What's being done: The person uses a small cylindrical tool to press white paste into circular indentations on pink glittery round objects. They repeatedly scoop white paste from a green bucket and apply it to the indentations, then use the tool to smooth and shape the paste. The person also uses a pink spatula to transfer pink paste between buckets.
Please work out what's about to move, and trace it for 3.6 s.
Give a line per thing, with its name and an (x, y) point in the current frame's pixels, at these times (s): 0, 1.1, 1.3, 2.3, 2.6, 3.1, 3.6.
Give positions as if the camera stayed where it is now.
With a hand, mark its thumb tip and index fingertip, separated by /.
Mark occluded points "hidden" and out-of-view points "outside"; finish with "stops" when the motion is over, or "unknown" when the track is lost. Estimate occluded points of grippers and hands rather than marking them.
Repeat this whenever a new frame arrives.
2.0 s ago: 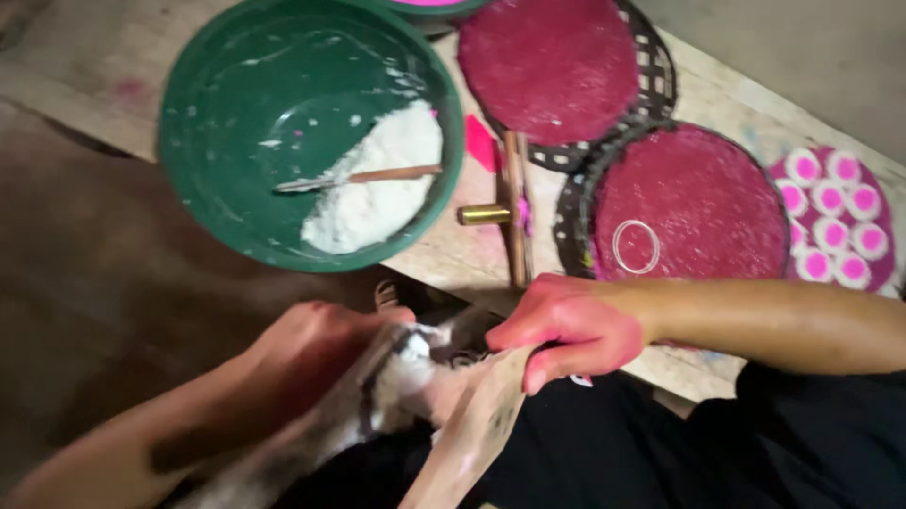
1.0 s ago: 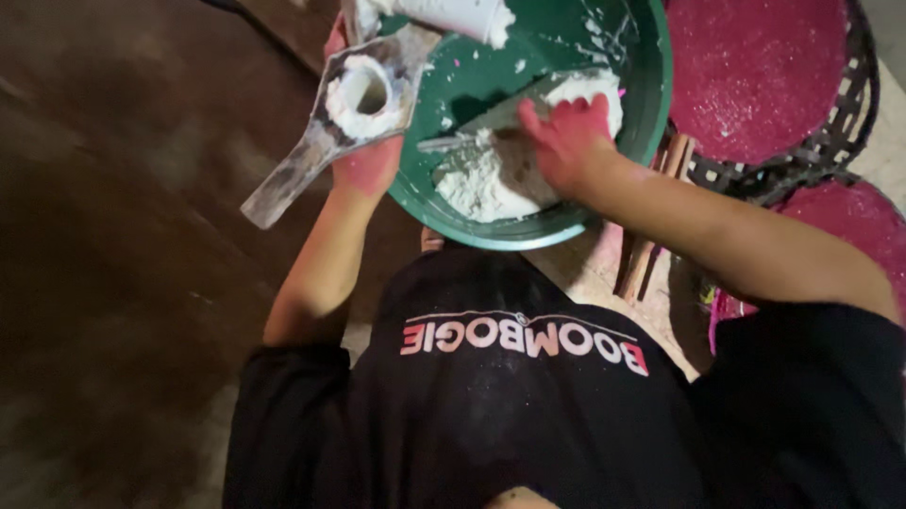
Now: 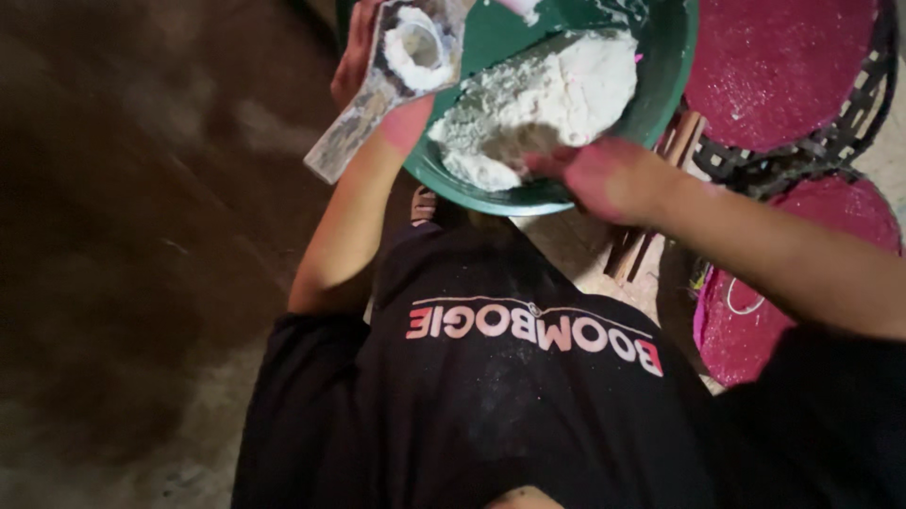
wooden press mold with brass cylinder: (413, 51) (473, 143) (507, 147) (499, 88) (483, 71) (452, 21) (551, 108)
wooden press plunger with handles: (512, 7) (540, 79) (591, 77) outside outside outside (661, 18)
wooden spatula coated in white paste: (538, 163) (586, 165) (574, 151) (549, 92) (578, 101) (577, 87) (556, 196)
left hand: (435, 41)/outside (509, 166)/(514, 122) (524, 171)/(524, 104) (518, 82)/(490, 3) (526, 62)/outside (491, 65)/(491, 3) (559, 166)/(587, 136)
right hand: (583, 175)/(555, 166) (709, 211)/(680, 183) (664, 195)/(632, 163) (599, 158)/(592, 100) (613, 166)/(607, 123) (598, 152)/(594, 108) (668, 197)/(700, 117)

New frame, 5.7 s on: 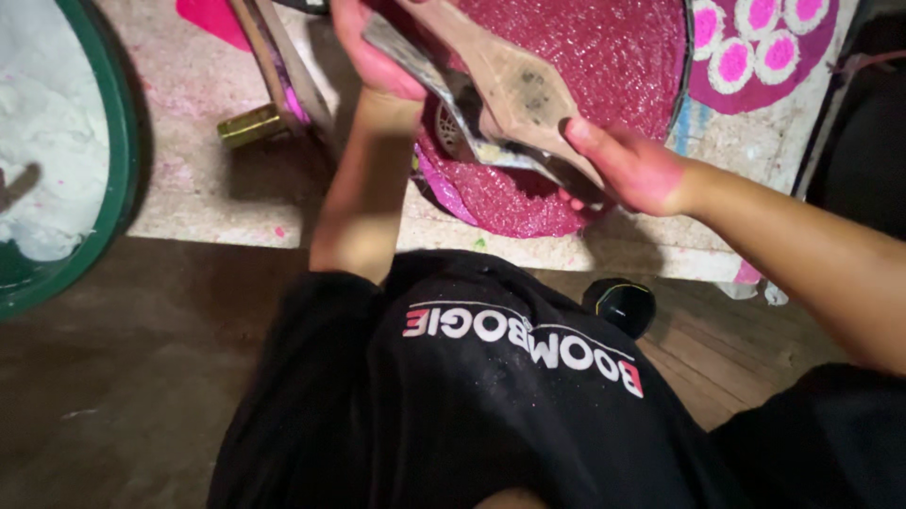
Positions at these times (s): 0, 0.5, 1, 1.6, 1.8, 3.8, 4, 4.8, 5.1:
wooden press mold with brass cylinder: (464, 120) (471, 81) (508, 89) (670, 116) (689, 115) (502, 58) (579, 30) (691, 92) (689, 101)
wooden press plunger with handles: (524, 93) (531, 64) (577, 84) (739, 133) (758, 141) (550, 31) (639, 17) (728, 116) (720, 127)
thin white plastic ring: (460, 130) (460, 130) (460, 130) (475, 127) (490, 60) (495, 63) (495, 63) (492, 56) (492, 56)
right hand: (580, 121)/(560, 179) (567, 102)/(554, 128) (632, 117)/(603, 155) (753, 206)/(652, 168) (769, 204)/(676, 180) (591, 55)/(593, 97) (673, 60)/(660, 96) (724, 174)/(656, 147) (721, 184)/(657, 152)

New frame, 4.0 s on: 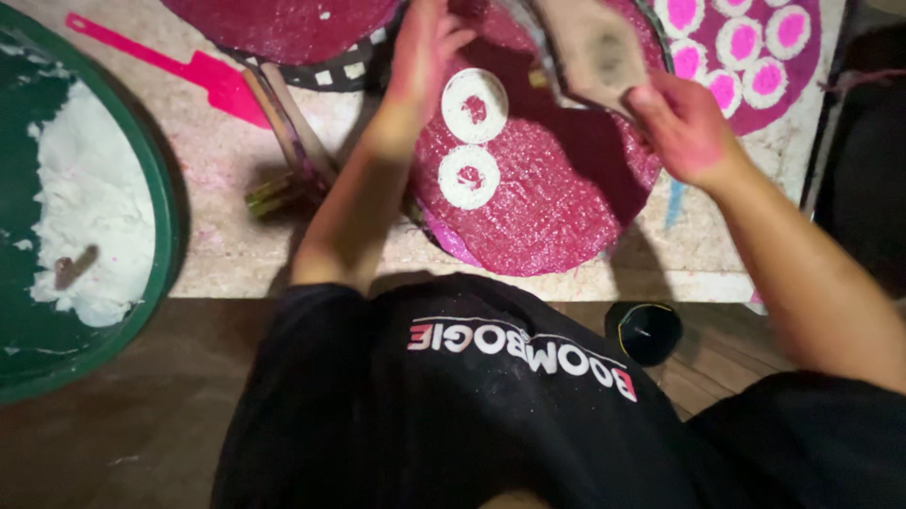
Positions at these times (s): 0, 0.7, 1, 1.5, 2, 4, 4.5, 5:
wooden press mold with brass cylinder: (548, 71) (664, 113) (664, 121) (663, 125) (662, 139) hidden outside outside
wooden press plunger with handles: (602, 54) (704, 132) (698, 142) (699, 147) (698, 159) outside outside outside
thin white plastic ring: (474, 106) (470, 102) (471, 101) (468, 94) (454, 81) (278, 4) stops
left hand: outside (445, 126)/(466, 98) (448, 121)/(466, 94) (457, 121)/(470, 101) (476, 118)/(450, 30) unknown
right hand: (636, 90)/(635, 120) (707, 186)/(640, 166) (706, 196)/(643, 170) (701, 206)/(639, 183) (700, 215)/(637, 186) outside outside outside

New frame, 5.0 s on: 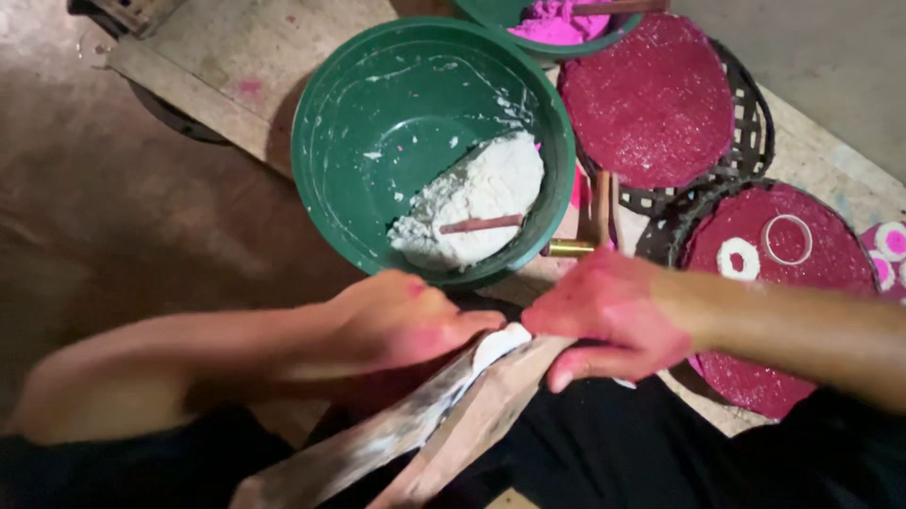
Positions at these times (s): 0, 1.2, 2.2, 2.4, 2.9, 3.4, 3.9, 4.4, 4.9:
wooden press mold with brass cylinder: (439, 393) (457, 235) (381, 220) (363, 226) (354, 226) (409, 183) (354, 168) (398, 139) (417, 119)
wooden press plunger with handles: (488, 407) (538, 184) (436, 148) (404, 149) (386, 151) (383, 90) (380, 80) (413, 47) (415, 28)
wooden spatula coated in white paste: (467, 226) (467, 226) (467, 226) (467, 226) (467, 226) (459, 218) (495, 166) (496, 165) (481, 172)
left hand: (448, 341)/(502, 312) (484, 274)/(496, 246) (418, 244)/(418, 223) (401, 243)/(399, 221) (394, 244)/(389, 224) (413, 146)/(355, 102) (375, 140)/(320, 95) (421, 131)/(394, 95) (420, 108)/(389, 60)
right hand: (564, 382)/(556, 343) (605, 238)/(603, 247) (638, 155)/(639, 155) (626, 176)/(627, 181) (619, 181)/(598, 176) (484, 220)/(472, 200) (580, 192)/(565, 200) (526, 201)/(513, 164) (513, 206)/(499, 172)

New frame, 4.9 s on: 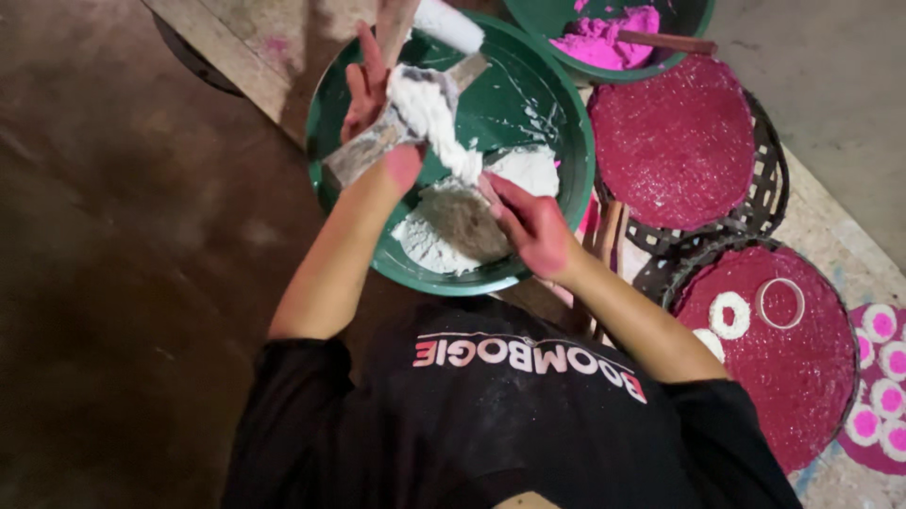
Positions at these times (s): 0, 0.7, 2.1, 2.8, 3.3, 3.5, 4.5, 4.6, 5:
wooden press mold with brass cylinder: (415, 110) (417, 165) (355, 124) (383, 104) (408, 173) (380, 165) (493, 242) (497, 261) (516, 295)
wooden press plunger with handles: (422, 20) (456, 60) (398, 32) (409, 32) (482, 127) (438, 107) (621, 201) (657, 236) (606, 354)
wooden spatula coated in white paste: (470, 170) (531, 136) (459, 144) (444, 166) (446, 183) (456, 179) (412, 236) stops
left hand: (419, 99)/(393, 48) (413, 148)/(400, 54) (385, 122)/(368, 88) (408, 104)/(375, 45) (435, 171)/(448, 140) (409, 177)/(414, 142) (497, 268)/(535, 244) (514, 247)/(539, 246) (540, 330)/(568, 299)
right hand: (497, 207)/(487, 171) (580, 151)/(553, 133) (521, 203)/(494, 151) (492, 197)/(480, 170) (494, 204)/(477, 179) (535, 206)/(517, 179) (698, 201)/(622, 129) (696, 243)/(675, 156) (614, 371)/(629, 342)

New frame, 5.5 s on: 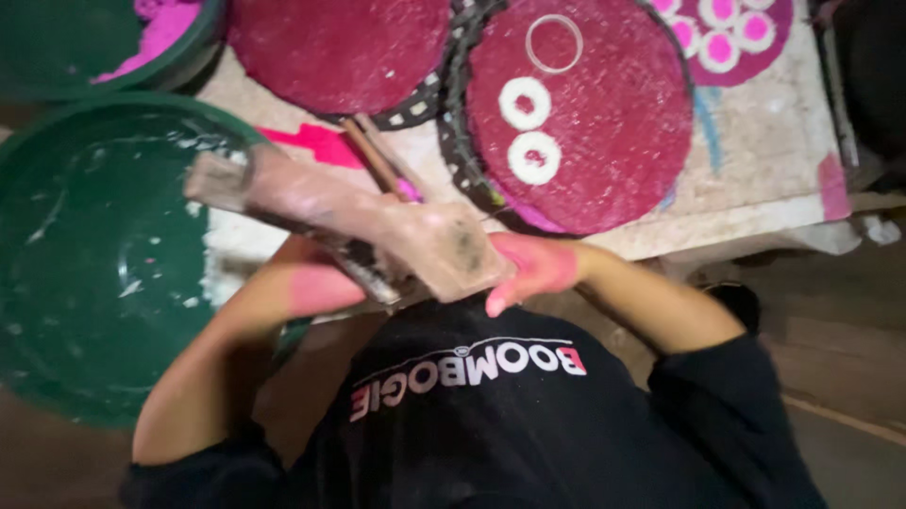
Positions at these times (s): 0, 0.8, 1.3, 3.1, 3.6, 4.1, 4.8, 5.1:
wooden press mold with brass cylinder: (371, 271) outside (711, 24) (561, 60) (550, 61) (575, 19) (691, 5) (708, 11)
wooden press plunger with handles: (439, 247) (836, 5) (787, 27) (602, 22) (579, 28) outside outside (762, 9)
thin white plastic ring: (553, 44) (553, 44) (553, 44) (553, 44) (553, 44) (553, 44) (551, 91) (547, 89)
round woven tray with glittery pink mat: (571, 113) (560, 46) (585, 50) outside stops
left hand: (374, 229)/(387, 185) (475, 116)/(468, 102) (507, 134)/(470, 114) (510, 16)/(500, 23) unknown
right hand: (496, 308)/(443, 274) (768, 100)/(743, 62) (735, 113)/(704, 75) (651, 19)/(653, 58) (625, 38)/(624, 77) (655, 7)/(642, 24) (766, 50)/(693, 43) (780, 56)/(705, 53)

